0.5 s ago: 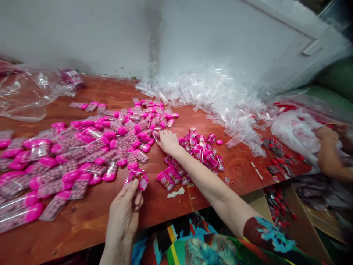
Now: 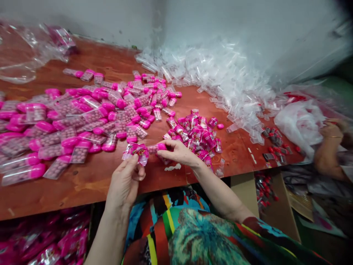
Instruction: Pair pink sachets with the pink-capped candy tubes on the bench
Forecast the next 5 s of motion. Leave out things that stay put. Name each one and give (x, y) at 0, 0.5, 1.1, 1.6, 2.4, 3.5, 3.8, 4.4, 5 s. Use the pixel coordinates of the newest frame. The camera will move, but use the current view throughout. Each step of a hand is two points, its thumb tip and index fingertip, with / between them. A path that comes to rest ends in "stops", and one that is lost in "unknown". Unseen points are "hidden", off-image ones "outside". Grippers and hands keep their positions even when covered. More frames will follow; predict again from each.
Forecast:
pink printed sachet: (139, 153) (156, 163) (154, 164) (158, 167) (155, 167) (157, 164) (162, 167) (180, 153) hidden
pink-capped candy tube: (158, 148) (167, 160) (171, 167) (170, 161) (174, 166) (165, 172) (164, 169) (180, 153) hidden
left hand: (142, 153)/(138, 162) (159, 162)/(153, 165) (157, 159)/(151, 167) (164, 165)/(157, 171) (154, 159)/(146, 174) (171, 169)/(167, 181) (176, 173)/(170, 181) (157, 164)/(156, 165) (138, 167)/(142, 156)
right hand: (153, 152)/(154, 151) (159, 172)/(161, 158) (159, 171)/(166, 163) (161, 169)/(165, 158) (171, 161)/(170, 159) (166, 177)/(161, 161) (165, 176)/(159, 162) (181, 161)/(180, 149) (168, 113)/(168, 112)

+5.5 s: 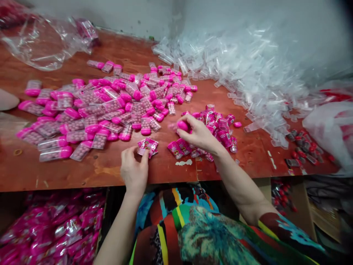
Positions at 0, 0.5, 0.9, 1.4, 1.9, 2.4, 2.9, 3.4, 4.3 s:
pink printed sachet: hidden hidden hidden hidden (145, 150) (142, 150) (161, 160) (167, 163) (163, 158)
pink-capped candy tube: (180, 126) (173, 158) (156, 154) (156, 156) (157, 157) (167, 149) (174, 152) (180, 155) (180, 166)
left hand: (147, 151)/(142, 151) (145, 152)/(142, 156) (145, 152)/(144, 163) (136, 156)/(138, 160) (142, 153)/(139, 158) (147, 152)/(141, 160) (166, 162)/(157, 174) (169, 161)/(162, 172) (167, 156)/(158, 171)
right hand: (176, 129)/(174, 126) (163, 159)/(168, 159) (150, 160)/(150, 153) (151, 162)/(148, 152) (151, 162)/(149, 156) (153, 154)/(157, 149) (160, 164)/(165, 153) (162, 163)/(170, 153) (169, 173)/(174, 156)

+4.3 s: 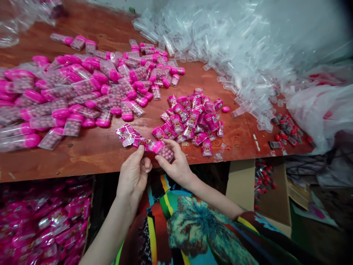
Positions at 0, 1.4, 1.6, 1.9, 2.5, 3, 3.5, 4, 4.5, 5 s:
pink printed sachet: (145, 144) hidden (143, 156) (147, 155) (153, 155) (154, 148) (151, 146) hidden hidden hidden
pink-capped candy tube: (164, 151) hidden (154, 162) (156, 161) (158, 160) (156, 150) (152, 148) hidden hidden hidden
pink printed sachet: hidden hidden hidden hidden hidden hidden hidden hidden (126, 137) (121, 142)

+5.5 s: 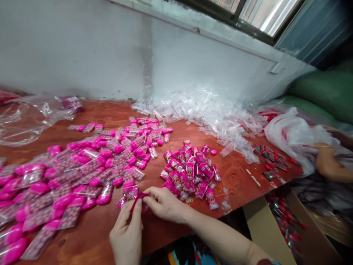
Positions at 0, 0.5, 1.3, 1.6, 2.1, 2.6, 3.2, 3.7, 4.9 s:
pink printed sachet: (138, 201) (138, 200) (123, 211) (126, 212) (133, 212) (135, 213) (139, 213) (145, 213) hidden
pink-capped candy tube: hidden hidden (146, 171) (150, 206) (155, 209) (157, 211) (158, 217) (155, 218) hidden
left hand: (145, 198)/(140, 204) (146, 194)/(139, 208) (124, 198)/(118, 226) (127, 199)/(122, 227) (135, 200)/(130, 229) (139, 202)/(137, 229) (155, 205)/(150, 229) (155, 208)/(155, 221) (134, 214)/(134, 225)

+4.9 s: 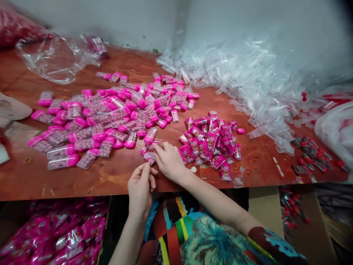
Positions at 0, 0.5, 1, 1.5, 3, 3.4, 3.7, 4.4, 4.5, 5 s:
pink printed sachet: (149, 156) (149, 154) (151, 157) (140, 160) (134, 158) (137, 155) (140, 155) (151, 156) (153, 158) (161, 162)
pink-capped candy tube: hidden hidden hidden hidden (153, 126) (160, 132) (157, 164) (162, 169) (161, 169) (163, 164)
left hand: (152, 159)/(151, 167) (145, 156)/(145, 169) (154, 154)/(149, 170) (142, 154)/(138, 172) (139, 156)/(131, 166) (139, 150)/(132, 163) (143, 150)/(143, 166) (161, 159)/(157, 173) (158, 158)/(155, 175) (177, 169)/(173, 183)
right hand: (153, 155)/(152, 146) (150, 163)/(142, 159) (151, 157)/(149, 150) (143, 161)/(143, 148) (155, 138)/(145, 137) (158, 138)/(154, 138) (154, 164)/(152, 166) (162, 164)/(158, 158) (161, 169)/(157, 160) (167, 167)/(159, 158)

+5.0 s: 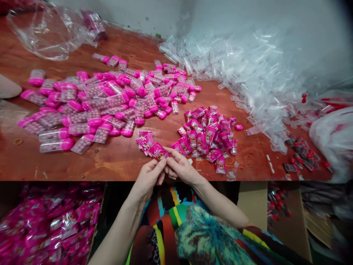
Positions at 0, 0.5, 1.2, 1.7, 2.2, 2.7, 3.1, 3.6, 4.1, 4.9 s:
pink printed sachet: hidden (147, 147) (148, 148) (147, 149) (139, 149) (147, 147) (149, 150) (153, 153) stops
pink-capped candy tube: hidden hidden hidden hidden (163, 121) (179, 146) (171, 158) (165, 161) (166, 162) (161, 161)
left hand: (173, 159)/(168, 173) (145, 147)/(144, 163) (154, 151)/(148, 162) (151, 147)/(140, 161) (140, 146)/(133, 158) (150, 143)/(137, 157) (153, 144)/(143, 158) (157, 147)/(151, 163) (169, 156)/(160, 165) (163, 157)/(160, 167)
right hand: (163, 157)/(156, 149) (155, 155)/(148, 148) (155, 151)/(156, 142) (154, 139)/(148, 138) (163, 121)/(161, 118) (179, 144)/(179, 135) (166, 152)/(163, 140) (162, 152)/(160, 147) (160, 158)/(158, 150) (157, 170)/(155, 150)

